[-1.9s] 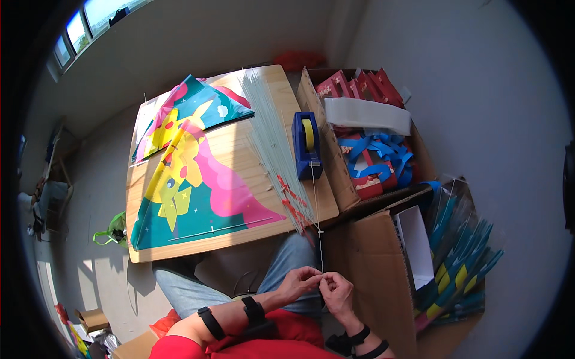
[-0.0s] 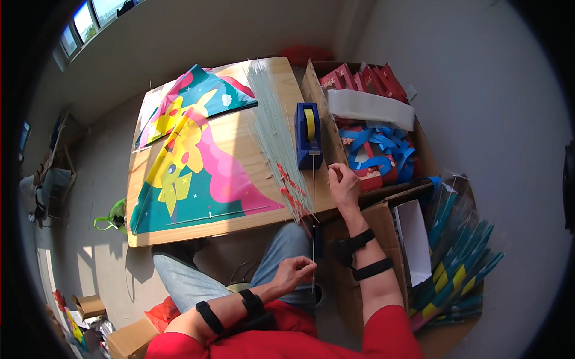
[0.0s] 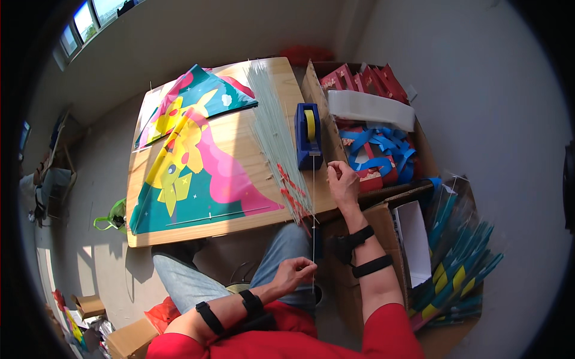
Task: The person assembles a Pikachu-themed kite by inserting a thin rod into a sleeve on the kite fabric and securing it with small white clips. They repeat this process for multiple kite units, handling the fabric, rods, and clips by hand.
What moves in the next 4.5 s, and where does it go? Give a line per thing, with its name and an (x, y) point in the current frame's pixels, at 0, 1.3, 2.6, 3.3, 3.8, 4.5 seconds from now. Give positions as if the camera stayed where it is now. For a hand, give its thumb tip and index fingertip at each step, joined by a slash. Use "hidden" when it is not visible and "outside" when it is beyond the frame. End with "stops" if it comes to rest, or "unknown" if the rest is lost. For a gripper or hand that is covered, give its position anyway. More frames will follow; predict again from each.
thin rod with white clip: (314, 226) (312, 227) (320, 223) (273, 242) hidden hidden
piece of clear tape: hidden (317, 145) (327, 297) (334, 293) (331, 303) (328, 302)
left hand: (315, 265)/(315, 269) (313, 265)/(312, 270) (325, 257)/(324, 261) (274, 270)/(274, 275) (309, 164)/(306, 172) (312, 165)/(311, 170)
right hand: (330, 168)/(331, 167) (318, 148)/(321, 150) (330, 293)/(334, 289) (337, 293)/(337, 290) (335, 296)/(335, 293) (331, 294)/(330, 293)

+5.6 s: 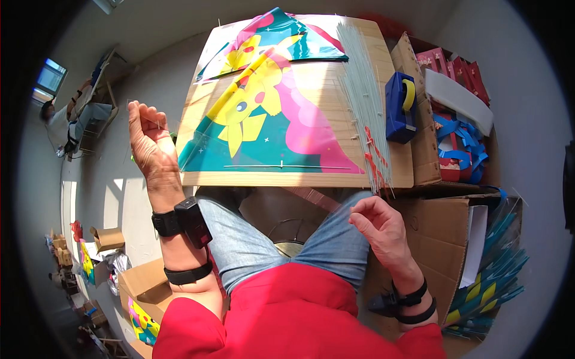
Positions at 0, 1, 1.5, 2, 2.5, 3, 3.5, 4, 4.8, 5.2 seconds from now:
piece of clear tape: (349, 218) (321, 215) (335, 219) (342, 203) (353, 190) (357, 174) (361, 187) (364, 184) (364, 179) (360, 172)
piece of clear tape: (137, 104) (182, 175) (196, 171) (186, 174) (186, 184) (192, 182) (200, 176) (206, 172) (210, 166) (212, 168)
left hand: (133, 106)/(137, 106) (179, 176)/(182, 177) (193, 172)/(197, 173) (182, 177)/(188, 177) (185, 186)/(187, 186) (186, 182)/(192, 183) (196, 177)/(198, 175) (203, 173)/(203, 172) (206, 167)/(206, 165) (208, 169)/(208, 167)
right hand: (352, 218)/(353, 213) (328, 208)/(330, 205) (342, 211)/(345, 209) (349, 199)/(350, 197) (360, 186)/(361, 182) (357, 177)/(360, 173) (366, 186)/(368, 184) (366, 180)/(368, 179) (364, 176)/(373, 172) (361, 170)/(370, 168)

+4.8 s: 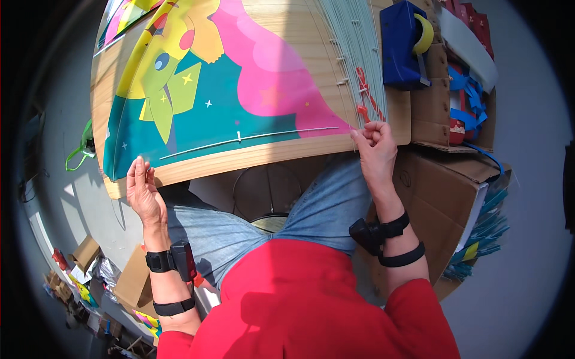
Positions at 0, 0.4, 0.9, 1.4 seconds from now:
piece of clear tape: (353, 136) (348, 127) (345, 128) (350, 128)
left hand: (138, 165)/(138, 159) (142, 163)/(142, 159) (144, 162)/(146, 160) (152, 159)/(151, 158)

